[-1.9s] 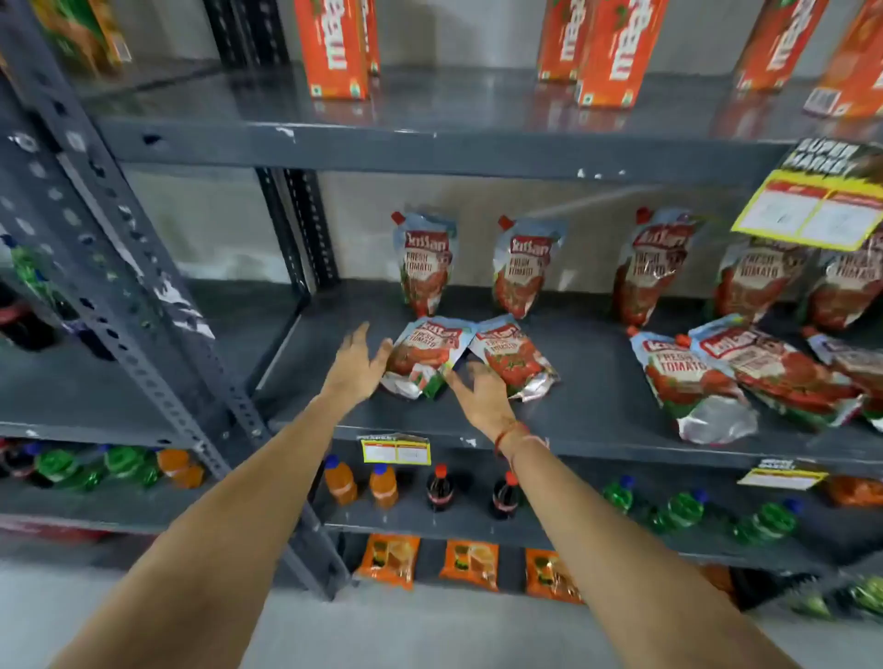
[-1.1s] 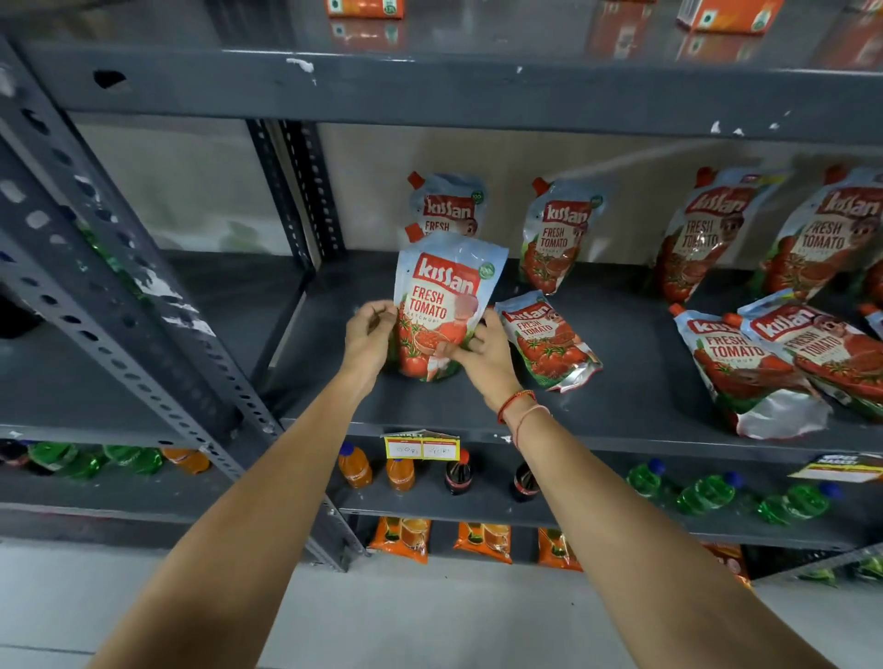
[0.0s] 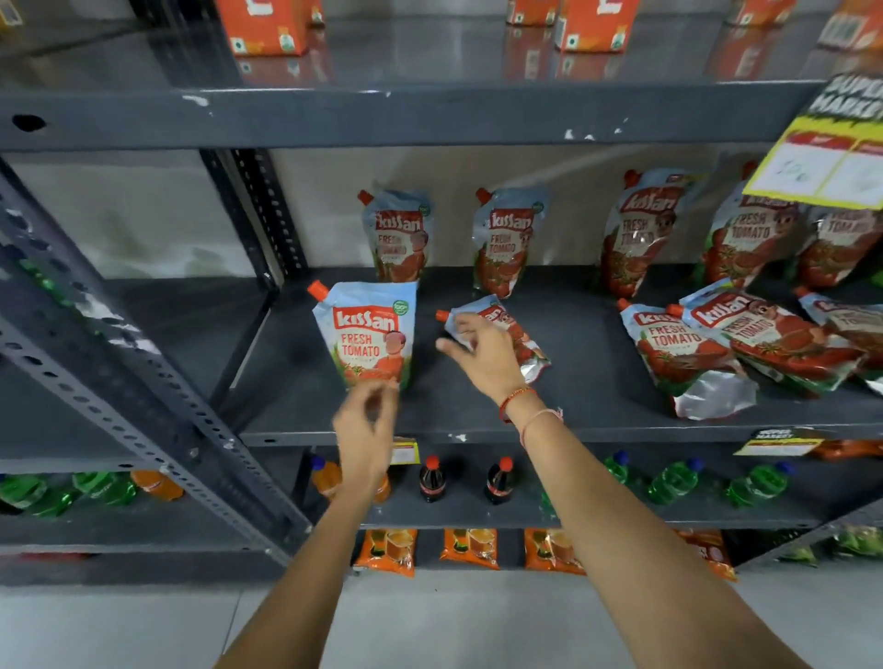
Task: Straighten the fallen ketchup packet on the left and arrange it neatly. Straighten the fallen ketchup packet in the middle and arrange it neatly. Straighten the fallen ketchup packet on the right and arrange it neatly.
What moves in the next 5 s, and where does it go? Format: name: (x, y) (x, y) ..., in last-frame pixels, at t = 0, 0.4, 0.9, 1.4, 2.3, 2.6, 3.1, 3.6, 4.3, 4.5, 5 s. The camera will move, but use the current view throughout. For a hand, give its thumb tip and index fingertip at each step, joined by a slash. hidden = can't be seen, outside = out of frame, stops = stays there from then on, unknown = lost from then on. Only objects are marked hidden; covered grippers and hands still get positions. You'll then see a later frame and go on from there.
large Kissan ketchup pouch: (683, 359) (683, 359) (683, 359) (683, 359) (677, 359) (668, 359) (633, 363) (652, 305) (632, 318) stops
large Kissan ketchup pouch: (766, 337) (766, 337) (766, 337) (766, 337) (766, 337) (766, 337) (766, 337) (766, 337) (766, 337) (752, 333) (753, 363)
left hand: (390, 385)/(395, 381) (462, 341)/(445, 341) (482, 327)/(478, 335) (482, 321)/(485, 314) (645, 347)/(621, 354) (647, 356)/(643, 364) (615, 330)/(609, 349) (610, 273)/(636, 275) (742, 372)/(697, 338) (762, 358)/(730, 330) (727, 319)/(703, 342)
right hand: (439, 343)/(453, 322) (497, 371)/(513, 351) (499, 349)/(506, 350) (502, 356)/(522, 337) (721, 345)/(724, 355) (707, 344)/(690, 354) (677, 334)/(664, 344) (701, 269)/(710, 271) (777, 269)/(763, 283) (764, 325)/(778, 311) (774, 325)/(773, 342)

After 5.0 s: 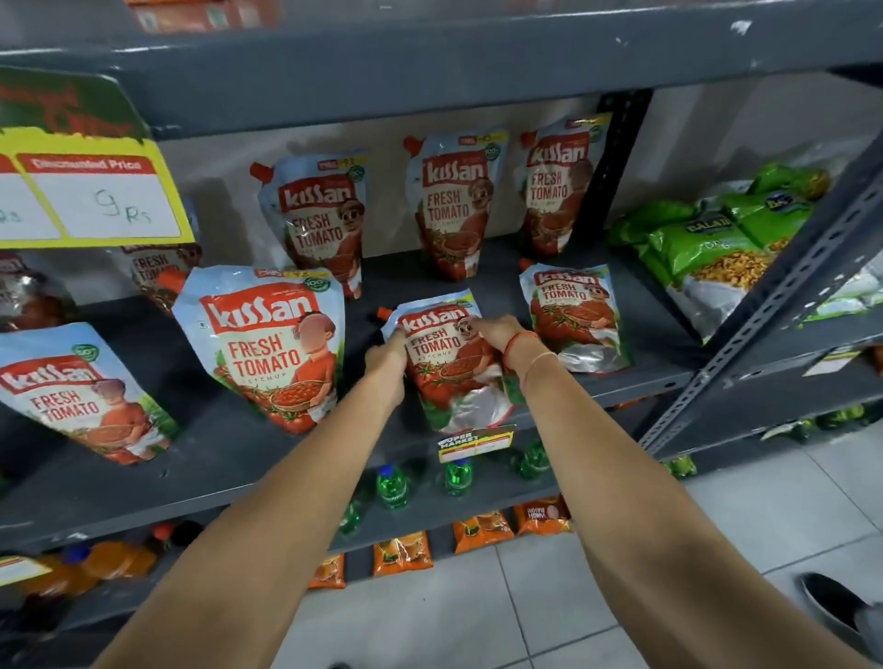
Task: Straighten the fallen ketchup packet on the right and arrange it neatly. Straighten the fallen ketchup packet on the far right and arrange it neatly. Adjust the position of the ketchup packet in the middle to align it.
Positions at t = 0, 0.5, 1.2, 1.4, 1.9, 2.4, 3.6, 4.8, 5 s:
large Kissan ketchup pouch: (450, 360) (452, 292) (434, 293) (434, 293) (434, 293) (434, 293) (434, 293) (438, 297) (468, 308)
large Kissan ketchup pouch: (574, 316) (574, 316) (574, 316) (566, 316) (570, 334) (598, 270) (644, 278) (654, 283) (654, 283)
left hand: (408, 321)/(406, 344) (393, 250)/(401, 261) (476, 363)/(477, 358) (540, 332)/(535, 328) (540, 313)/(541, 326) (565, 242)/(562, 272) (626, 355)/(592, 317) (444, 361)/(409, 331) (473, 379)/(441, 348)
right hand: (461, 317)/(481, 330) (485, 240)/(500, 264) (583, 267)/(602, 275) (565, 314)/(587, 298) (616, 302)/(620, 321) (632, 249)/(632, 254) (635, 318)/(643, 301) (452, 357)/(468, 329) (483, 365)/(496, 342)

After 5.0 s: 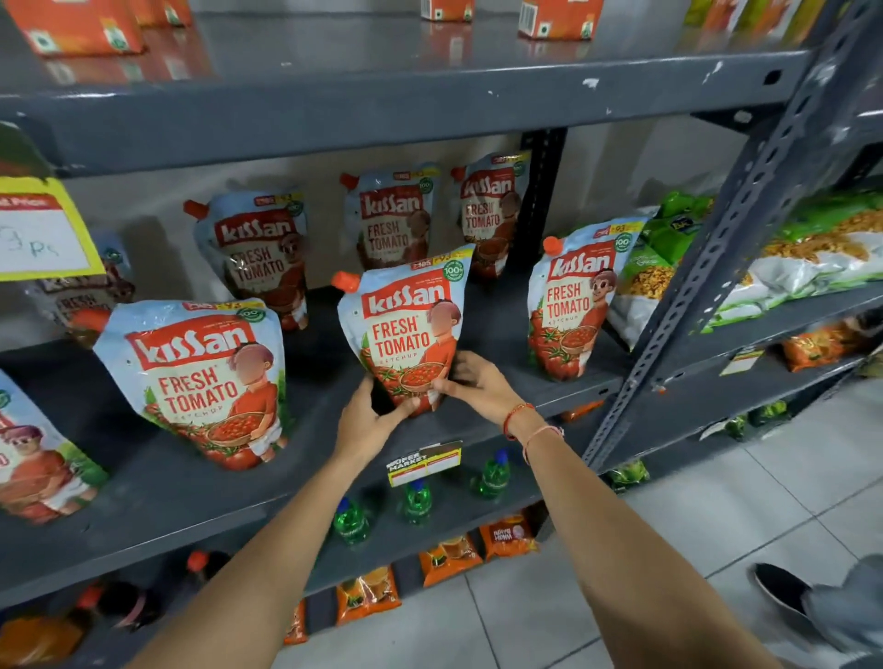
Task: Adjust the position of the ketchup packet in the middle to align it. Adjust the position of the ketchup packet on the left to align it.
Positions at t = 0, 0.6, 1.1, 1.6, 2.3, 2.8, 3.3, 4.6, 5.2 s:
small Kissan ketchup pouch: (35, 458) (35, 458) (35, 458) (35, 458) (35, 458) (35, 458) (35, 458) (76, 448) (48, 461)
large Kissan ketchup pouch: (201, 382) (201, 382) (201, 382) (222, 378) (300, 377) stops
large Kissan ketchup pouch: (408, 330) (451, 335) (462, 335) stops
left hand: (419, 399)/(388, 371) (450, 409)/(420, 373) (349, 436)/(335, 415) (242, 462)/(208, 421) (308, 459)/(280, 429) (288, 460)/(260, 423) (179, 491)/(163, 457) (53, 529)/(41, 501) outside
right hand: (428, 385)/(442, 362) (470, 388)/(481, 363) (434, 420)/(445, 414) (235, 439)/(269, 402) (308, 437)/(339, 403) (312, 429)/(346, 401) (282, 454)/(316, 446) (73, 520)/(119, 475) outside

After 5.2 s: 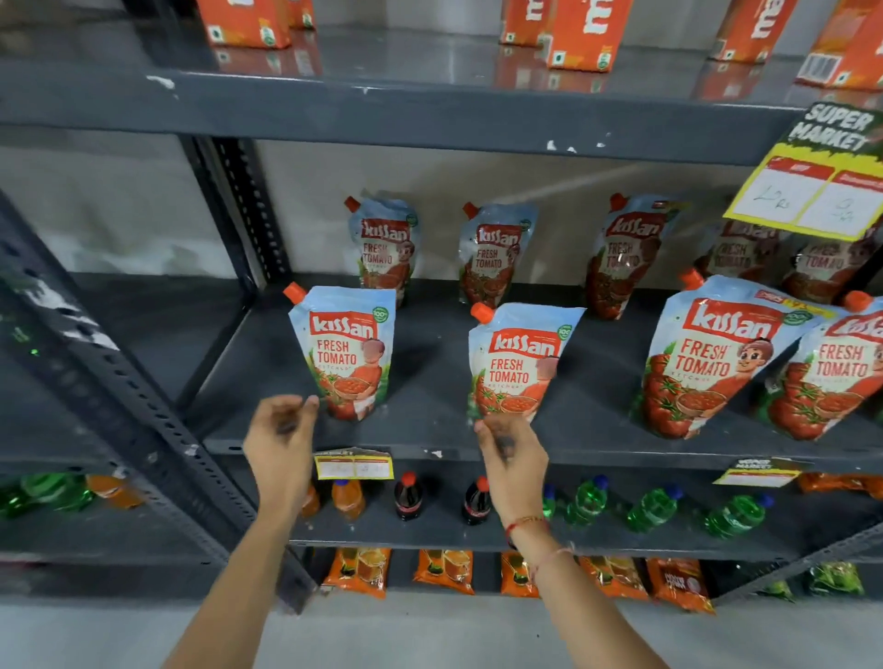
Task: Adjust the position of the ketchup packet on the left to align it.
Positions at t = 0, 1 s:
small Kissan ketchup pouch: (345, 350) (364, 356)
left hand: (318, 399)/(306, 397) (360, 414)/(337, 387)
right hand: (478, 422)/(481, 421) (372, 406)/(389, 386)

